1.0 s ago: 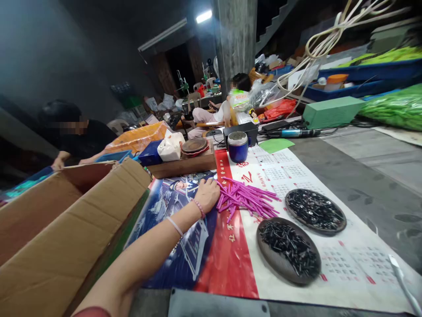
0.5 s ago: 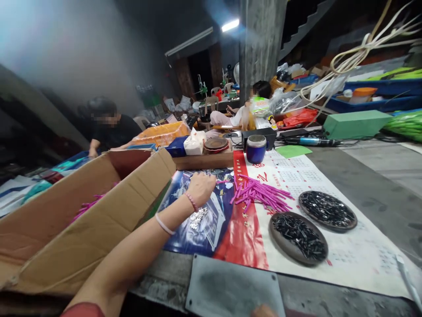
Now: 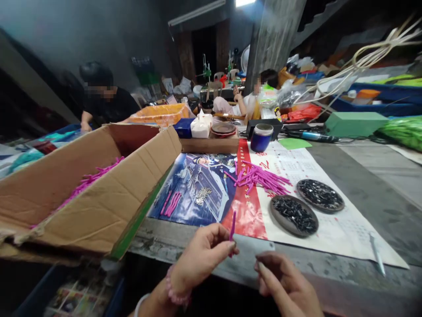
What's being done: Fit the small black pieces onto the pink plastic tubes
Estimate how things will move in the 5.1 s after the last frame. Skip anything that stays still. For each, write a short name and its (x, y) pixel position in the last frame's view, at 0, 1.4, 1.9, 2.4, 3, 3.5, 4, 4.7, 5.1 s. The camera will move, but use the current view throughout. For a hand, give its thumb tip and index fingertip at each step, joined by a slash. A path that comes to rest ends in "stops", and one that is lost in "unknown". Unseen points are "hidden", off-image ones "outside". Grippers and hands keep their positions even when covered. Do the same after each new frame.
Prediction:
pink plastic tube: (233, 225) hidden hidden (232, 290) (242, 298) (237, 295) (237, 292) (232, 294) (229, 291)
right hand: (259, 263)/(253, 260) (305, 226)/(303, 229) (300, 227)/(297, 228) (295, 227)/(296, 233) (249, 283)/(252, 298) (246, 292)/(244, 300) (246, 308)/(240, 293) (244, 302)/(233, 299) (240, 298)/(235, 303)

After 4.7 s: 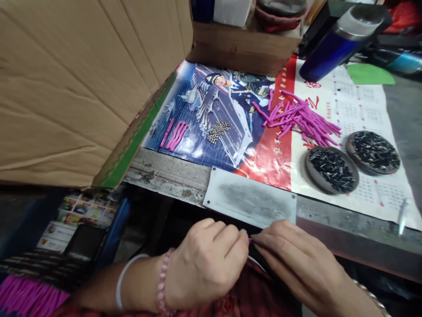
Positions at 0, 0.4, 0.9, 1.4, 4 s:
pink plastic tube: (250, 240) (246, 237) (248, 237) hidden (242, 223)
left hand: (245, 240)/(247, 239) (241, 238)/(243, 234) (239, 239)/(243, 233) (245, 241)/(251, 233) (250, 229)/(245, 223)
right hand: (264, 249)/(249, 243) (259, 245)/(252, 248) (252, 241)/(254, 249) (251, 231)/(264, 253) (256, 231)/(258, 227)

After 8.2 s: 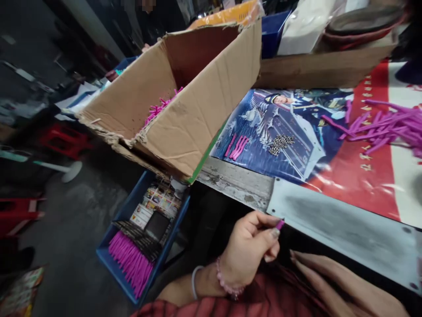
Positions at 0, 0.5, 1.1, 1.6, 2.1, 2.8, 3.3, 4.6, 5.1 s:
pink plastic tube: (279, 227) (329, 231) (356, 233) (360, 227) (353, 229) (349, 225) (348, 226) hidden hidden
small black piece: (284, 220) (334, 224) (361, 224) (363, 217) (359, 214) (355, 213) (356, 217) hidden hidden
left hand: (285, 229)/(277, 226) (342, 233)/(329, 232) (367, 234)/(357, 232) (375, 228)/(363, 228) (366, 228)/(364, 228) (362, 224)/(358, 224) (353, 228)/(351, 226) (347, 244)/(365, 261) unknown

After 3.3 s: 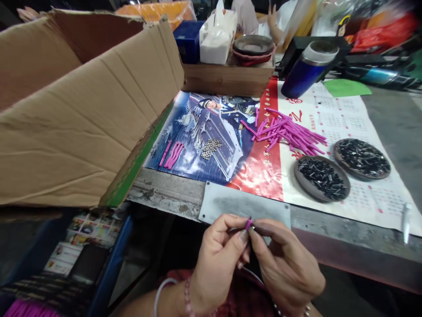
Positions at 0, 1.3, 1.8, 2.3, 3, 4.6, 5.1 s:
pink plastic tube: (247, 227) hidden hidden (255, 272) hidden (244, 240) (249, 246)
left hand: (248, 230)/(249, 226) (245, 245)/(254, 259) unknown
right hand: (253, 228)/(254, 227) (257, 236)/(252, 246) unknown

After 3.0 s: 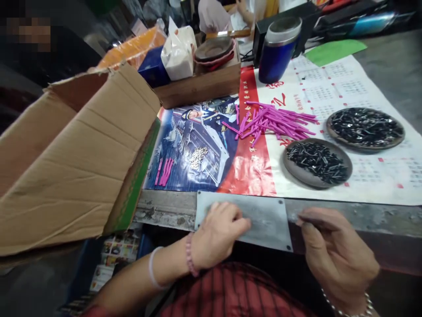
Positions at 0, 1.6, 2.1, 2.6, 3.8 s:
pink plastic tube: hidden (229, 248) (231, 255) (234, 262) (244, 268)
left hand: (232, 223)/(243, 228) (226, 259)/(234, 248) unknown
right hand: (302, 223)/(302, 218) (228, 248)/(231, 254) unknown

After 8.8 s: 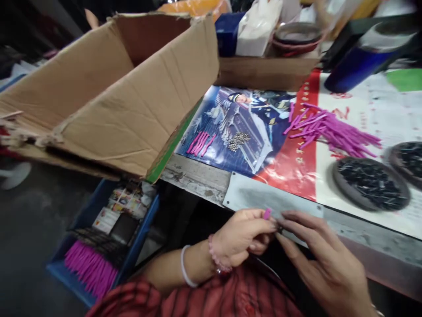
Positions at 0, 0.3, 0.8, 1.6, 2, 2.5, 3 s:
pink plastic tube: (267, 215) (263, 219) (269, 238) hidden hidden (257, 236) hidden
small black piece: (279, 229) (277, 229) (281, 238) hidden hidden hidden hidden
left hand: (291, 225)/(275, 229) (288, 228)/(274, 232) (271, 241)/(274, 246) (256, 245)/(251, 255) (255, 242)/(254, 250) (252, 236)/(254, 237) (246, 235)/(255, 231)
right hand: (283, 235)/(278, 221) (286, 244)/(275, 231) (291, 235)/(285, 240) (271, 250)/(263, 257) (265, 244)/(263, 251) (265, 233)/(272, 250) (256, 229)/(267, 247)

